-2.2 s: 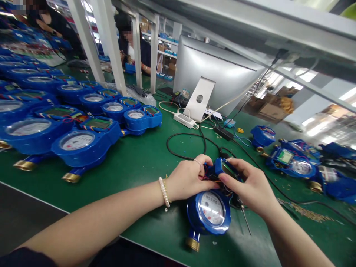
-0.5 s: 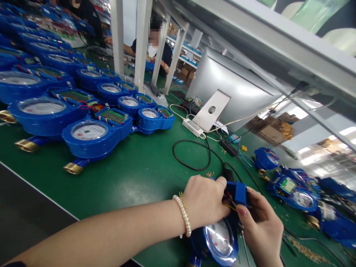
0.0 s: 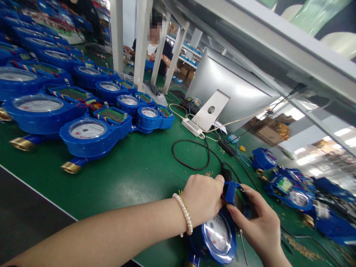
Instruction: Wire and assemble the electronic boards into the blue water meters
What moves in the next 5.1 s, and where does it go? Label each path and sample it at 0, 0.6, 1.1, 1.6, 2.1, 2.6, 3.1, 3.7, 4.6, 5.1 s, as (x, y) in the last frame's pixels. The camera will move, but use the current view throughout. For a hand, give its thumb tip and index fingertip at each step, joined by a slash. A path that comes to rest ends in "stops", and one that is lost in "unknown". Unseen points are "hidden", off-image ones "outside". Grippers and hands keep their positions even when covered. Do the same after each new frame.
blue water meter body: (215, 231) (213, 228) (214, 225) (213, 224) (214, 222) (216, 221) (218, 224) (222, 223) (221, 228) (223, 229)
LCD circuit board module with wires: (234, 195) (230, 194) (232, 194) (232, 194) (232, 199) (231, 198) (229, 199) (228, 200) (230, 202) (230, 202)
left hand: (221, 195)/(218, 187) (214, 195)/(216, 189) (220, 202)/(215, 188) (220, 199)/(210, 189) (218, 193)/(211, 186) (215, 188)/(214, 187) (212, 195)/(219, 186) (216, 190)/(216, 193) (224, 204)/(224, 188) (224, 201)/(223, 188)
right hand: (229, 202)/(237, 187) (222, 200)/(229, 183) (224, 198)/(230, 183) (225, 199)/(229, 183) (223, 202)/(231, 184) (222, 203)/(228, 183) (222, 203)/(226, 185) (221, 205)/(224, 186) (242, 205)/(230, 182) (237, 214)/(233, 190)

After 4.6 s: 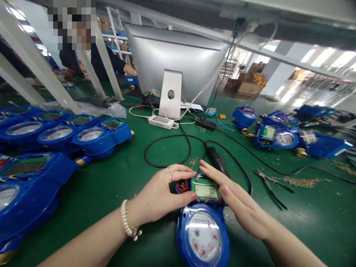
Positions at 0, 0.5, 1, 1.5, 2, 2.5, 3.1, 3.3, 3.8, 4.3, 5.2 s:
left hand: (199, 197)/(199, 175) (199, 193)/(198, 176) (207, 203)/(203, 175) (207, 204)/(201, 175) (207, 204)/(200, 175) (206, 200)/(195, 175) (206, 201)/(194, 175) stops
right hand: (216, 190)/(202, 167) (217, 199)/(208, 173) (231, 192)/(221, 167) (237, 201)/(231, 196) (227, 200)/(219, 202) (228, 199)/(225, 197) (233, 197)/(228, 199) (233, 197)/(229, 199) (229, 200)/(221, 200) (218, 200)/(211, 183) (218, 206)/(207, 198)

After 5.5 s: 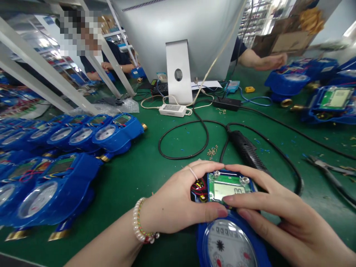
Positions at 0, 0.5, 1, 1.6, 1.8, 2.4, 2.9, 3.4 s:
blue water meter body: (228, 234) (227, 232) (228, 236) (227, 226) (227, 222) (228, 210) (228, 211) (226, 212)
black corded electric screwdriver: (248, 152) (248, 152) (248, 152) (258, 166) (281, 157) (305, 84) (302, 89) (355, 91)
left hand: (228, 215)/(225, 166) (193, 191)/(198, 190) (241, 217)/(233, 168) (229, 212)/(228, 170) (228, 214)/(227, 171) (235, 215)/(228, 171) (239, 220)/(229, 173) (233, 215)/(228, 172)
right hand: (241, 208)/(225, 202) (241, 209)/(225, 203) (240, 207)/(228, 203) (242, 159)/(249, 141) (271, 145)/(267, 138) (277, 76)/(283, 75) (271, 87)/(281, 79) unknown

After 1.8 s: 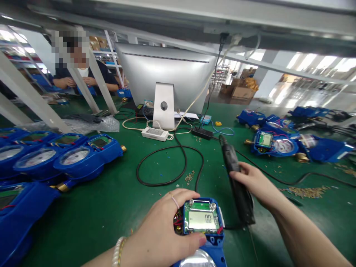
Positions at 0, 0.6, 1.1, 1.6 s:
blue water meter body: (199, 249) (201, 236) (200, 237) (199, 239)
black corded electric screwdriver: (238, 182) (242, 136) (241, 138) (258, 148)
left hand: (200, 239)/(200, 196) (205, 240)/(201, 196) (208, 244)/(201, 198) (204, 240)/(201, 197)
right hand: (230, 172)/(229, 166) (227, 130)/(231, 127) (225, 134)/(231, 129) (291, 121)/(261, 118)

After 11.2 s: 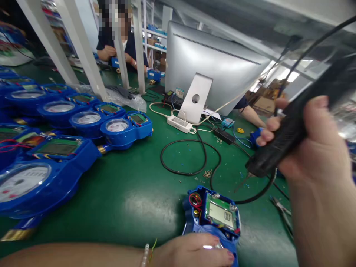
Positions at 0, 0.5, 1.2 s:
blue water meter body: (210, 234) (216, 260) (221, 264)
black corded electric screwdriver: (298, 122) (237, 187) (265, 204)
left hand: outside (185, 204)/(193, 191) (198, 211)/(198, 212)
right hand: (306, 99)/(268, 106) (231, 176)/(234, 170) (239, 220)/(232, 200)

